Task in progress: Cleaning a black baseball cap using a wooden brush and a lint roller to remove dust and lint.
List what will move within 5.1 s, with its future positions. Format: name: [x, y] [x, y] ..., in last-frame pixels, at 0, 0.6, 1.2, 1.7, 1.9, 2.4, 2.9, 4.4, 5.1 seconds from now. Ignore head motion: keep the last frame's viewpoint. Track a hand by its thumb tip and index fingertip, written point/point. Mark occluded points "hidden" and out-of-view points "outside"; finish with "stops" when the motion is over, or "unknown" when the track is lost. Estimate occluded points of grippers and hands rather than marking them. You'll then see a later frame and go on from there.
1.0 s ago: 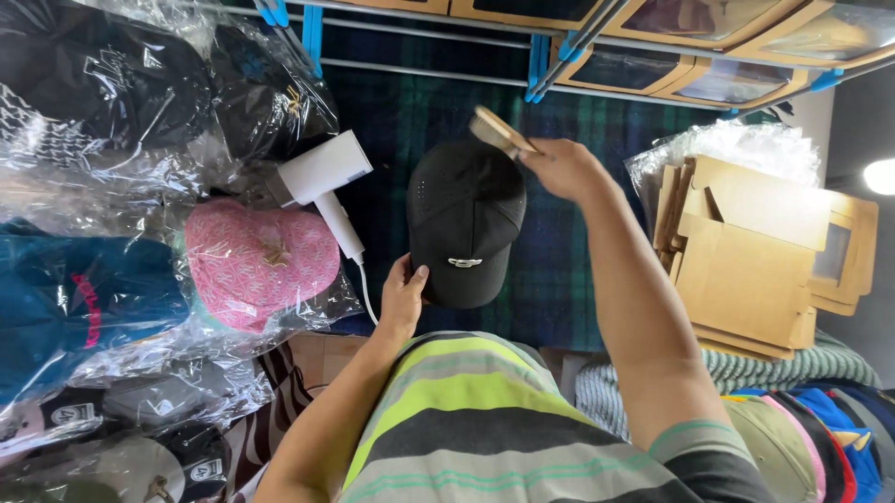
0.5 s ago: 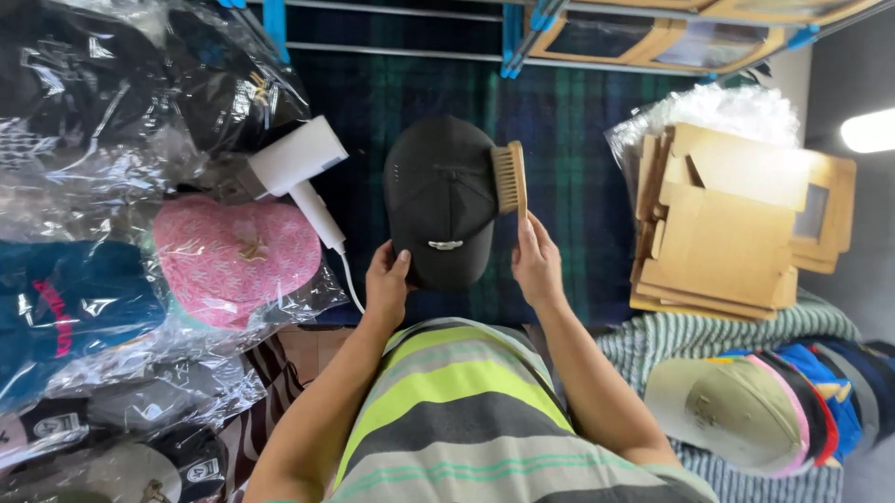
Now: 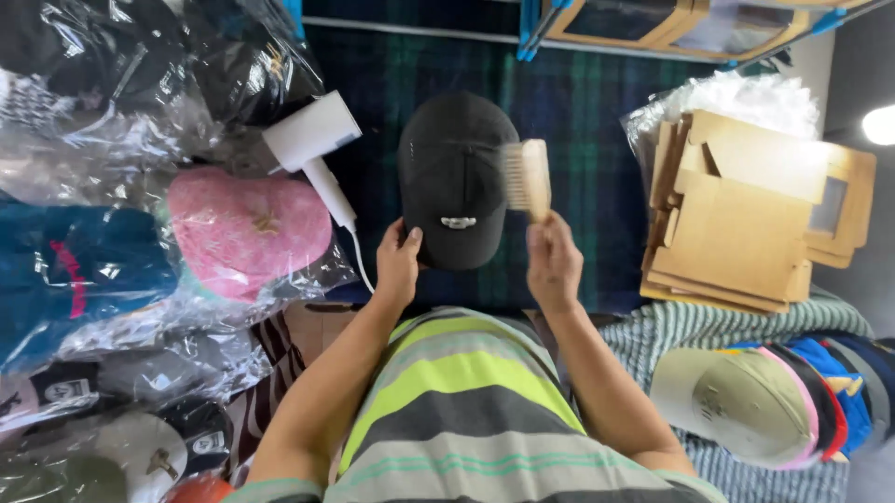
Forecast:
wooden brush: [533, 189] [542, 227] [453, 239] [428, 233] [424, 210] [410, 224] [557, 187] [550, 184] [550, 184]
white hair dryer: [313, 144] [313, 144] [313, 144] [313, 144] [313, 144] [313, 144] [314, 139] [422, 70] [483, 69]
left hand: [415, 227]/[406, 217] [412, 226]/[407, 216] [412, 229]/[407, 218] [464, 254]/[452, 223] [434, 228]/[418, 203] [417, 237]/[405, 225] [349, 179]/[308, 175] [402, 131]/[374, 97] [416, 105]/[435, 72]
right hand: [539, 228]/[545, 209] [552, 251]/[558, 247] [479, 259]/[486, 255] [457, 274]/[461, 257] [505, 221]/[506, 207] [423, 303]/[435, 225] [552, 220]/[567, 193] [442, 165]/[503, 108] [438, 164]/[507, 119]

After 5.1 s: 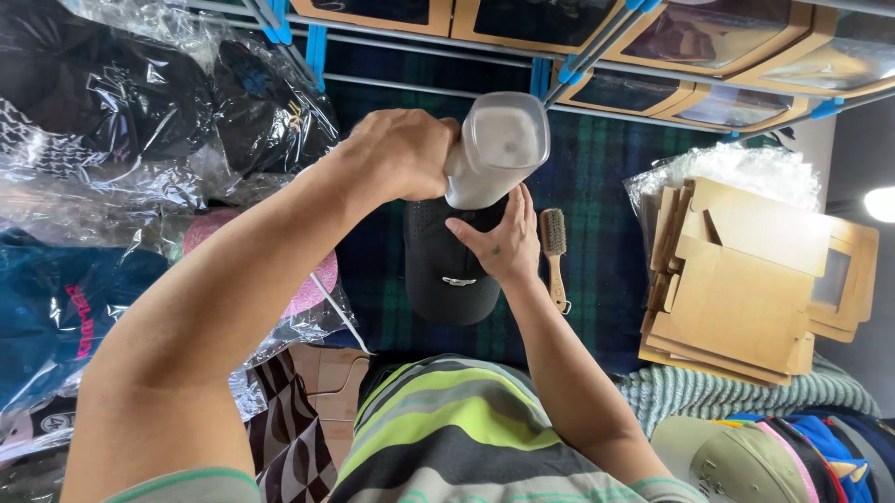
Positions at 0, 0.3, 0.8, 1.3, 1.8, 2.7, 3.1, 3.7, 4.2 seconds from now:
white hair dryer: [492, 151] [510, 155] [461, 144] [405, 109] [444, 132] [347, 154] [411, 146] [370, 199] [350, 191]
left hand: [426, 182]/[446, 149] [446, 177]/[464, 151] [398, 176]/[416, 146] [380, 149]/[382, 142] [406, 169]/[416, 148] [350, 200]/[344, 191] [397, 188]/[381, 174] [373, 235]/[346, 222] [358, 232]/[342, 232]
right hand: [445, 228]/[514, 186] [446, 225]/[517, 190] [447, 225]/[517, 179] [459, 219]/[520, 177] [455, 221]/[518, 174] [459, 225]/[512, 172] [450, 231]/[507, 171] [453, 228]/[510, 173] [474, 213]/[511, 172]

